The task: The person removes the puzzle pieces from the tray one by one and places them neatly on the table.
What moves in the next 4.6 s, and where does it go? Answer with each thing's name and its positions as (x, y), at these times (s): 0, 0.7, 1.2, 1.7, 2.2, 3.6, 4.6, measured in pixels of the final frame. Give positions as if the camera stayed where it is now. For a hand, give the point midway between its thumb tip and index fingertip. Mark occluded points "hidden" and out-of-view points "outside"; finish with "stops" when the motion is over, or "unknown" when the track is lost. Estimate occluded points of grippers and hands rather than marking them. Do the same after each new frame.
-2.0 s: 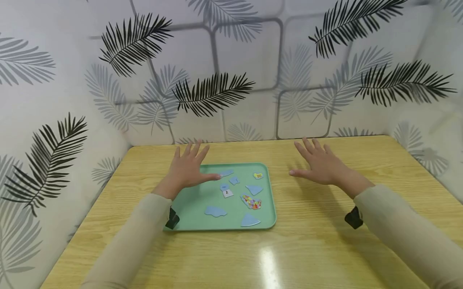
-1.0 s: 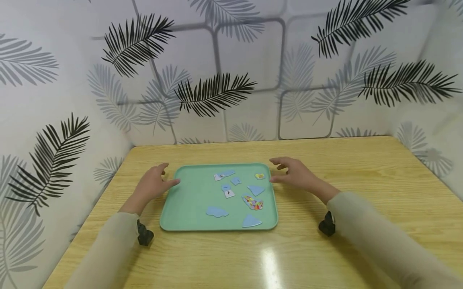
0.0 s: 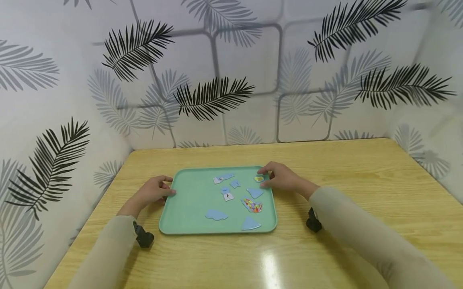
small yellow puzzle piece: (259, 179) (258, 179) (258, 180) (261, 173) (269, 165) (281, 154) (281, 156)
right hand: (258, 176) (257, 177) (257, 178) (258, 172) (266, 164) (277, 153) (277, 154)

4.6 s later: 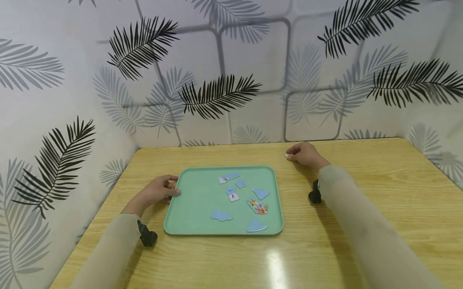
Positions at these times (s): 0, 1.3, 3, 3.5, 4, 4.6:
blue notched triangular puzzle piece: (261, 194) (261, 194) (261, 194) (261, 193) (260, 193) (266, 185)
right hand: (284, 154) (279, 158) (259, 188) (258, 190) (258, 190) (263, 182)

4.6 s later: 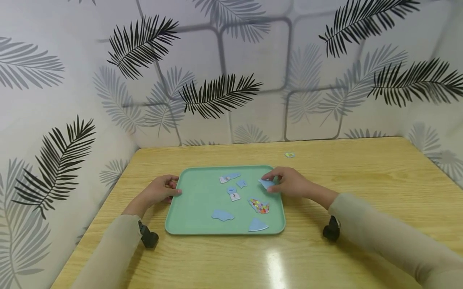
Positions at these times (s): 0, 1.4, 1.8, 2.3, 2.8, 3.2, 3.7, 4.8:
blue notched triangular puzzle piece: (267, 185) (294, 163) stops
right hand: (264, 182) (290, 162) (290, 161) (289, 161) (289, 161) (290, 160) (290, 160) (275, 176)

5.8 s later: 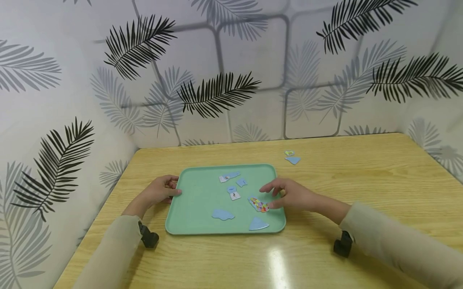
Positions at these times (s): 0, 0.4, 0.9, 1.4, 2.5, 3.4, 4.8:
multicolored patterned puzzle piece: (259, 206) (259, 206) (260, 205) (260, 204) (264, 201) (283, 182) (295, 170)
right hand: (263, 195) (261, 198) (259, 201) (259, 201) (262, 197) (280, 178) (293, 168)

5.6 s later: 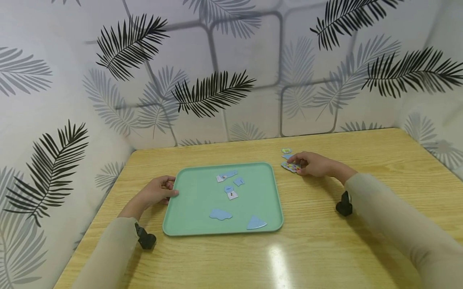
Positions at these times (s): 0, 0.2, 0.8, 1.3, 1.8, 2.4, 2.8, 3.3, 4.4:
right hand: (289, 166) (289, 166) (288, 165) (288, 167) (276, 177) (260, 196) (255, 209) (254, 216) (254, 218)

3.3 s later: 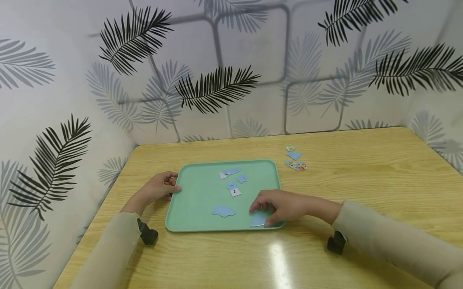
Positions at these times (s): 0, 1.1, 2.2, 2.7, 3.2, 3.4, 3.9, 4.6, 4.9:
blue fan-shaped puzzle piece: (259, 220) (258, 220) (260, 210) (275, 192) (291, 183) (294, 181) (298, 178) stops
right hand: (257, 213) (257, 216) (259, 204) (273, 188) (287, 179) (291, 177) (294, 174) stops

